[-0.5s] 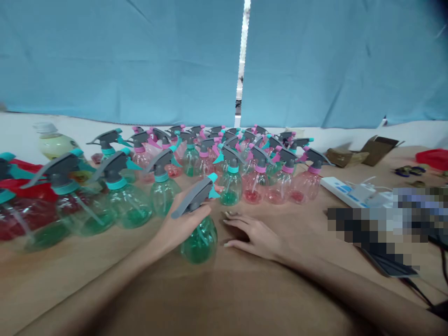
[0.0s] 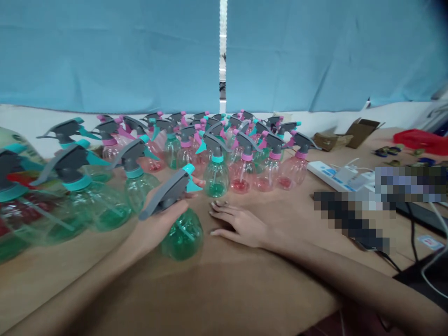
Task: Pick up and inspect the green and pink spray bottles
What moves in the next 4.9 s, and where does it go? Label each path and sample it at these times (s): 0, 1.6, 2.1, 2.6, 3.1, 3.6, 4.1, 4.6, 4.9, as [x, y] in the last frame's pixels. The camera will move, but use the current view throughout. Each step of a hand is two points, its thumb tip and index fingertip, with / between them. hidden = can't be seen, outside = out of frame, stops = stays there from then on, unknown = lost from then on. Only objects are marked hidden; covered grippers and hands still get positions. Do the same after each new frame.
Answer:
right hand: [215, 238]/[209, 214] [339, 222]/[354, 206] [336, 221]/[352, 203] [270, 232]/[264, 218] [209, 238]/[203, 218] [204, 236]/[197, 214] stops

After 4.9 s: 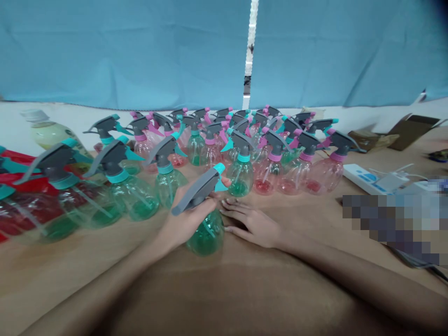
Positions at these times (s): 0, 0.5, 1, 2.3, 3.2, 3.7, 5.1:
left hand: [214, 198]/[224, 185] [215, 198]/[226, 182] [216, 198]/[226, 183] [218, 196]/[228, 194] unknown

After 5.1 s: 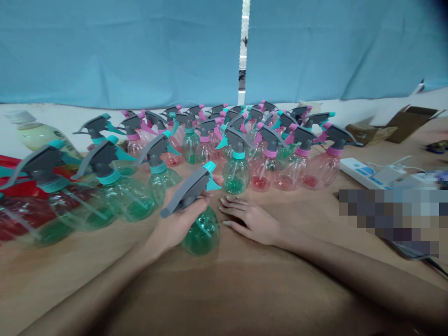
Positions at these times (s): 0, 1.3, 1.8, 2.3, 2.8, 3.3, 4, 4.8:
left hand: [210, 196]/[219, 196] [209, 197]/[220, 194] [208, 199]/[219, 183] [207, 201]/[218, 191] [205, 202]/[215, 199] [207, 197]/[210, 195] [208, 199]/[219, 186] [210, 198]/[220, 186]

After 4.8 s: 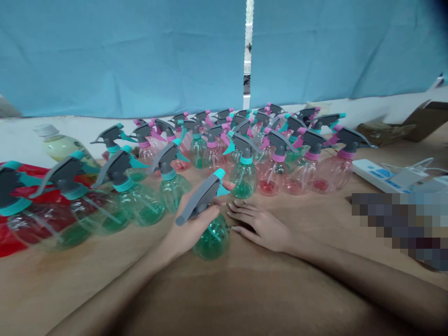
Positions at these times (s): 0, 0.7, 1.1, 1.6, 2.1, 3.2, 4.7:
green spray bottle with grey and teal trigger: [209, 220] [209, 222] [209, 223] [210, 222] [209, 222] hidden [212, 210]
left hand: [220, 204]/[229, 192] [218, 208]/[230, 204] [217, 208]/[230, 198] [222, 205]/[234, 194] [222, 206]/[232, 189] unknown
right hand: [236, 230]/[226, 213] [237, 231]/[226, 213] [236, 231]/[226, 214] [237, 231]/[226, 213] [236, 231]/[226, 214] [237, 231]/[227, 214] [217, 245]/[219, 204]

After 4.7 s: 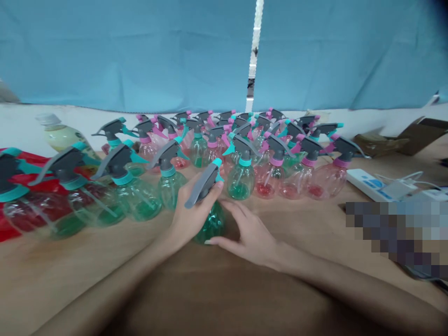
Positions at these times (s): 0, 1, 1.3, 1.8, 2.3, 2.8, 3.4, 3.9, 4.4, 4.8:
green spray bottle with grey and teal trigger: [209, 208] [209, 182] [207, 178] [207, 173] stops
green spray bottle with grey and teal trigger: [242, 171] [242, 171] [242, 171] [242, 171] [242, 169] [244, 176] [268, 225] [263, 242] [259, 231] [256, 223]
left hand: [221, 184]/[217, 189] [199, 197]/[190, 168] [195, 235]/[193, 207] [198, 228]/[201, 216] [216, 227]/[222, 221] [220, 218]/[224, 212] [281, 216]/[259, 170] [268, 215]/[274, 201] unknown
right hand: [212, 243]/[216, 203] [202, 201]/[215, 176] [195, 194]/[215, 175] [213, 194]/[226, 173] [238, 178]/[250, 157] [234, 182]/[249, 166] [244, 260]/[261, 209] [257, 289]/[263, 220] [263, 252]/[253, 214] [264, 264]/[247, 212]

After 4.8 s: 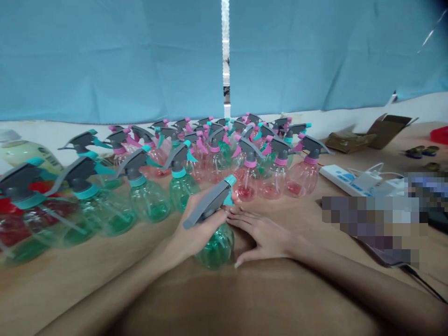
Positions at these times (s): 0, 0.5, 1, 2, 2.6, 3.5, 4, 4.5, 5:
green spray bottle with grey and teal trigger: [214, 230] [210, 225] [203, 216] stops
left hand: [225, 210]/[225, 215] [221, 209]/[217, 213] [214, 203]/[224, 183] [213, 203]/[220, 191] [212, 201]/[222, 186] [209, 200]/[218, 197] [207, 202]/[215, 200] [212, 200]/[222, 185] [213, 199]/[221, 185]
right hand: [241, 272]/[226, 219] [238, 261]/[226, 218] [237, 246]/[228, 218] stops

